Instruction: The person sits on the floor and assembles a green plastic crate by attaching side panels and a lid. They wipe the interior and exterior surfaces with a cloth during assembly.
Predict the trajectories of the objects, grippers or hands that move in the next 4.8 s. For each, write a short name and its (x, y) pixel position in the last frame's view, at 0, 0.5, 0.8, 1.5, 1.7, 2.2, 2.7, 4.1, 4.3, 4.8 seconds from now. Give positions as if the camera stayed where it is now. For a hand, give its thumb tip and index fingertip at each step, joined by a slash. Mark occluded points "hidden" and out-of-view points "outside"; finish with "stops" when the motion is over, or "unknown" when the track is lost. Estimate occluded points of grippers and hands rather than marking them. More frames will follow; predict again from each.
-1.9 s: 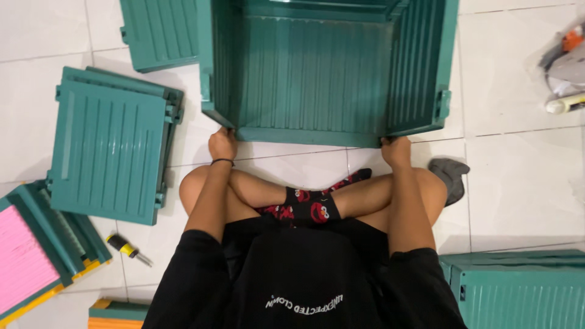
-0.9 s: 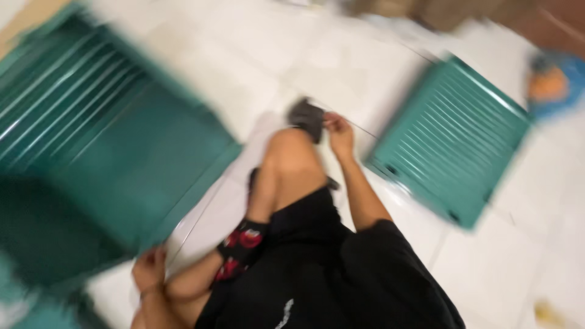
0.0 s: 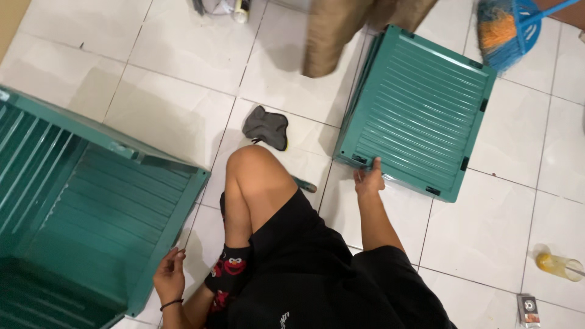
large green ribbed lid panel: (420, 114) (416, 125) (422, 119) (313, 79) (195, 133) outside outside outside outside outside
gray cleaning cloth: (266, 127) (266, 127) (266, 127) (266, 127) (266, 127) (266, 127) (251, 134) (254, 97) (280, 106) (271, 119)
left hand: (181, 253)/(178, 247) (179, 261)/(176, 255) (183, 258)/(180, 252) (154, 260)/(144, 233) (130, 300)/(116, 263) outside outside outside outside/(21, 328) outside
right hand: (378, 158)/(375, 170) (381, 159)/(379, 160) (397, 161)/(399, 152) (369, 165)/(361, 143) (323, 168)/(306, 141) (180, 181)/(161, 167) (251, 158)/(243, 132) (243, 126)/(239, 108) (263, 129)/(262, 112) (231, 128)/(227, 111)

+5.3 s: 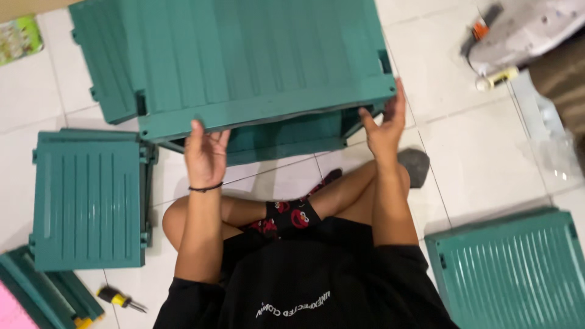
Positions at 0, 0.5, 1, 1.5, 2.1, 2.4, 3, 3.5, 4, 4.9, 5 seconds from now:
large green ribbed lid panel: (256, 50) (264, 46) (264, 48) (263, 53) (244, 62) (242, 64) (235, 58) (232, 54) (234, 37) (279, 45) (280, 40)
left hand: (194, 125)/(206, 119) (197, 126)/(207, 119) (196, 131)/(207, 127) (192, 161)/(179, 160) (155, 141)/(125, 120) (152, 142)/(125, 118) (157, 138)/(126, 118) (160, 135)/(128, 114) (154, 143)/(112, 127) (359, 121)/(381, 98) (360, 121)/(379, 98)
right hand: (361, 112)/(398, 81) (376, 107)/(394, 90) (385, 113)/(393, 94) (386, 118)/(404, 97) (217, 160)/(195, 145) (201, 155)/(178, 145) (195, 146)/(169, 137) (188, 144)/(164, 137) (332, 126)/(349, 108) (373, 125)/(380, 108) (377, 122)/(383, 106)

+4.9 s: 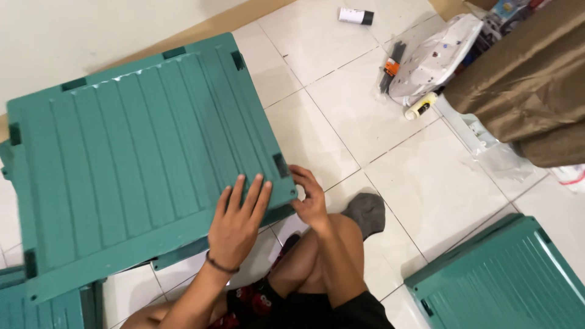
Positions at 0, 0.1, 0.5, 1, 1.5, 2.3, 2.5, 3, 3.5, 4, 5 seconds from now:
green plastic crate body: (183, 254) (183, 254) (183, 254) (183, 254) (183, 254) (183, 254) (183, 254) (183, 254) (183, 254) (183, 254) (73, 190)
large green ribbed lid panel: (146, 160) (144, 157) (143, 147) (149, 139) (137, 142) (145, 151) (140, 149) (148, 157) (144, 153) (101, 168) (133, 156)
left hand: (254, 207)/(266, 181) (255, 207)/(265, 182) (258, 207)/(264, 182) (258, 206)/(267, 182) (169, 236)/(122, 213) (66, 270)/(53, 258) (68, 279)/(48, 266) (68, 278)/(45, 264) (78, 278)/(51, 265) (69, 279)/(47, 265) (54, 290)/(39, 262)
right hand: (287, 192)/(287, 175) (288, 190)/(288, 173) (286, 193)/(289, 169) (285, 189)/(289, 167) (292, 198)/(300, 160) (290, 179)/(285, 148) (295, 182)/(286, 153) (299, 179)/(295, 155) (288, 176)/(294, 150) (199, 198)/(190, 173) (171, 74)/(170, 53)

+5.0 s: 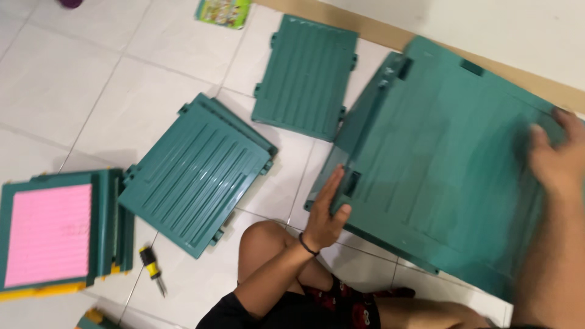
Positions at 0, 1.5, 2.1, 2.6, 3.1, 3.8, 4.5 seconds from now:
green plastic crate body: (356, 128) (370, 219) (389, 244) (431, 276) (418, 267) (418, 267) (404, 254)
large green ribbed lid panel: (457, 164) (504, 218) (512, 217) (505, 186) (507, 191) (514, 200) (526, 210)
left hand: (348, 206)/(340, 171) (385, 130)/(387, 117) (368, 152)/(368, 138) (365, 202)/(360, 177) (355, 229)/(369, 186) (366, 225)/(368, 194) (382, 253)/(379, 220)
right hand: (535, 134)/(555, 121) (506, 285)/(547, 269) (524, 297)/outside (544, 263)/outside (433, 261)/(455, 252) (425, 246)/(429, 226) (447, 277)/(440, 266)

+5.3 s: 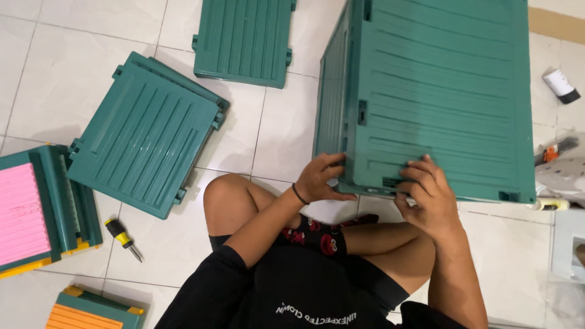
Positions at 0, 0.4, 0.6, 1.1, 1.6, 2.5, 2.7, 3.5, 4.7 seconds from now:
green plastic crate body: (334, 105) (331, 105) (339, 93) hidden hidden hidden hidden (342, 120) (367, 149)
large green ribbed lid panel: (443, 96) (439, 99) (445, 109) (447, 113) (428, 108) (436, 111) (434, 110) (450, 113) (455, 111)
left hand: (353, 198)/(343, 169) (355, 202)/(340, 159) (357, 199)/(355, 157) (359, 196)/(374, 169) (352, 193)/(364, 172) (362, 193)/(370, 171) (363, 193)/(370, 170) (384, 217)/(393, 179) (384, 154)/(412, 131)
right hand: (400, 190)/(401, 189) (396, 197)/(395, 193) (397, 194)/(396, 190) (479, 203)/(517, 200) (539, 193)/(539, 176) (519, 194)/(528, 180) (519, 199)/(521, 182) (448, 189)/(438, 179) (435, 201)/(435, 170)

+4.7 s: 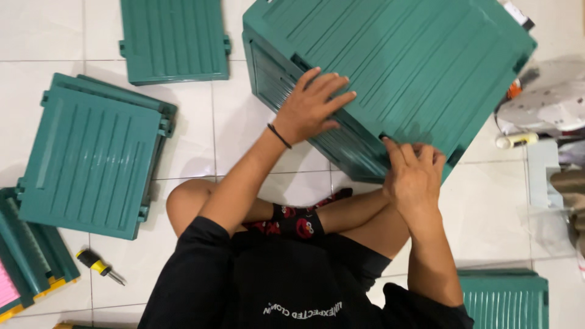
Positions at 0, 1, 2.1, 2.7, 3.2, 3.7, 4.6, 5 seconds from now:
green plastic crate body: (315, 128) (343, 133) (329, 121) (322, 121) (317, 113) (327, 111) (316, 111) (318, 109)
large green ribbed lid panel: (393, 69) (387, 61) (368, 48) (351, 35) (352, 42) (378, 48) (360, 54) (354, 52)
left hand: (335, 128)/(355, 100) (334, 114)/(345, 75) (284, 83)/(262, 40) (236, 59)/(216, 53) (379, 156)/(379, 134) (364, 147)/(369, 129) (369, 140)/(366, 125) (368, 136)/(368, 126)
right hand: (391, 167)/(384, 137) (417, 159)/(472, 140) (415, 162)/(437, 152) (408, 164)/(437, 147) (416, 165)/(437, 149) (420, 154)/(447, 138) (437, 156)/(469, 131) (453, 161)/(452, 132)

